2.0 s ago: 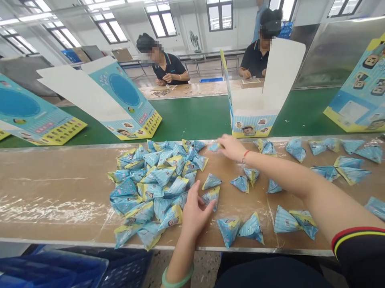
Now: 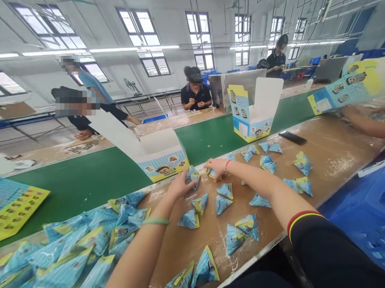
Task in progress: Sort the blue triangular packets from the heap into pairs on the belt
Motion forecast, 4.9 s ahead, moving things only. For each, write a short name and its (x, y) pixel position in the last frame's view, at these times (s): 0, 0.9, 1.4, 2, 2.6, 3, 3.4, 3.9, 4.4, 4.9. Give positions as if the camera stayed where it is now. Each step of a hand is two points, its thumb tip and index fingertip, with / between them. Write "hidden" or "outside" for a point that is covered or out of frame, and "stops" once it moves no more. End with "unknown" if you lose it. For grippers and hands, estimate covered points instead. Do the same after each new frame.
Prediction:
blue triangular packet pair: (192, 178) (192, 178) (192, 178) (196, 179) (211, 169) stops
blue triangular packet pair: (212, 170) (247, 104) hidden hidden hidden hidden hidden hidden hidden hidden
blue triangular packet pair: (194, 212) (194, 212) (194, 212) (194, 212) (191, 218) (181, 178) (187, 178) stops
blue triangular packet pair: (194, 272) (194, 272) (194, 272) (194, 272) (194, 272) (194, 272) (194, 272) (194, 272) (199, 277) (195, 195)
left hand: (195, 179)/(188, 167) (147, 279)/(143, 264) outside/(148, 276) outside outside outside outside outside/(144, 287) (198, 286)/(192, 259) (197, 204)/(188, 187)
right hand: (212, 176)/(205, 167) (233, 113)/(241, 96) (233, 104)/(236, 92) (202, 183)/(192, 176) (192, 228)/(191, 207) (183, 183)/(188, 177) (183, 176)/(186, 166) (227, 204)/(217, 188) (218, 270)/(209, 255) (207, 195)/(197, 185)

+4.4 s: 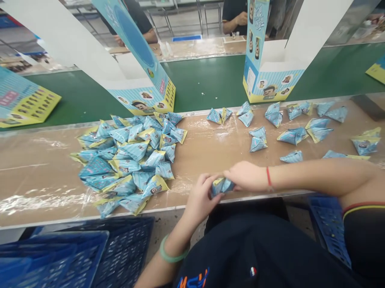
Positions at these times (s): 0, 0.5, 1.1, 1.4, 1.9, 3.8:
blue triangular packet pair: (221, 186) (226, 132) stops
blue triangular packet: (292, 157) (292, 157) (292, 155) (290, 154) (304, 174) (264, 172)
blue triangular packet: (334, 155) (334, 155) (334, 155) (334, 155) (356, 168) (280, 171)
left hand: (218, 191)/(217, 175) (224, 141)/(220, 123) (260, 186)/(262, 159) (258, 179)/(257, 155) (252, 171)/(249, 150) (243, 164)/(242, 146)
right hand: (235, 188)/(229, 178) (236, 136)/(228, 125) (294, 159)/(297, 149) (285, 160)/(290, 153) (297, 179)/(304, 165) unknown

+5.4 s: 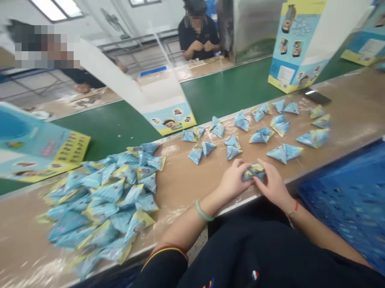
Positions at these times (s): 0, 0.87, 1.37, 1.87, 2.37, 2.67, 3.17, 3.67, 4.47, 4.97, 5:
open blue and yellow display box: (164, 102) (142, 105) (84, 113) (73, 117) (65, 144) stops
blue triangular packet: hidden hidden hidden hidden hidden hidden (84, 193) (211, 189) stops
blue triangular packet: hidden hidden hidden hidden hidden hidden hidden hidden outside (184, 201) (189, 199)
left hand: (253, 183)/(251, 164) (162, 119)/(154, 102) (161, 148)/(164, 142) (150, 130)/(143, 114) (144, 143)/(141, 143) (150, 144)/(147, 143) (58, 212)/(61, 212) (205, 190)/(206, 188) (46, 286)/outside (192, 209)/(178, 197) (196, 205)/(183, 194)

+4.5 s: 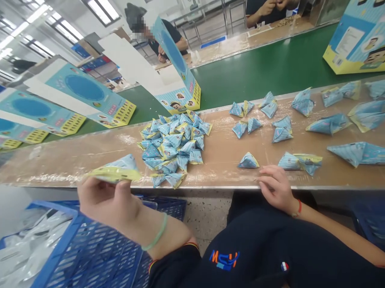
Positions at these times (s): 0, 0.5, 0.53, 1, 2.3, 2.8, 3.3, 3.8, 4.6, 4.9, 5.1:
blue triangular packet: (248, 162) (248, 162) (248, 162) (248, 161) (263, 149) stops
blue triangular packet: (117, 170) (226, 162) (229, 162) (232, 164) (247, 150) stops
blue triangular packet: hidden (196, 157) (196, 157) (197, 156) (216, 168) (224, 172) stops
blue triangular packet: hidden hidden hidden hidden hidden (191, 146) (202, 148) (215, 150) (225, 158) stops
blue triangular packet: hidden hidden hidden hidden hidden hidden hidden hidden (174, 132) (182, 125) (217, 134)
left hand: (149, 174)/(129, 169) (230, 171)/(220, 158) (233, 171)/(224, 158) (200, 155)/(194, 152) (213, 172)/(207, 158) (200, 146)/(196, 142) unknown
right hand: (262, 182)/(258, 182) (263, 182)/(259, 182) (263, 181)/(259, 182) (239, 184)/(232, 175) (259, 179)/(254, 177) stops

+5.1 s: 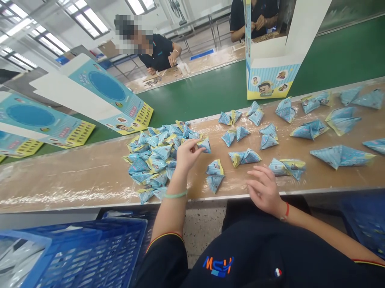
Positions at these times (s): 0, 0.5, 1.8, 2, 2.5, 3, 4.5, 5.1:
blue triangular packet: hidden (196, 136) (210, 135) stops
blue triangular packet: hidden hidden hidden hidden hidden (161, 119) hidden (208, 124)
left hand: (203, 148)/(201, 141) (197, 132)/(192, 135) (191, 147)/(194, 145) (206, 144)/(206, 129) (199, 135)/(197, 126) (171, 128)/(165, 120) unknown

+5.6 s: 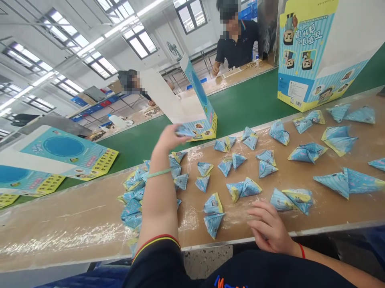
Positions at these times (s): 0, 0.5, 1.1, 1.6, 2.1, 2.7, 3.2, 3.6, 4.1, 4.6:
blue triangular packet: hidden hidden hidden (161, 138) (203, 154) (206, 155) (206, 155) (211, 153) (281, 60) hidden
blue triangular packet: hidden hidden hidden hidden hidden (169, 153) (199, 153) (204, 155) (271, 61) hidden
left hand: (191, 137)/(184, 125) (172, 111)/(164, 107) (171, 139)/(171, 137) (146, 141)/(142, 138) (198, 153)/(198, 150) (166, 156)/(160, 149) (194, 155)/(195, 149) (207, 156)/(206, 150) (272, 76)/(277, 54) (195, 127)/(196, 116)

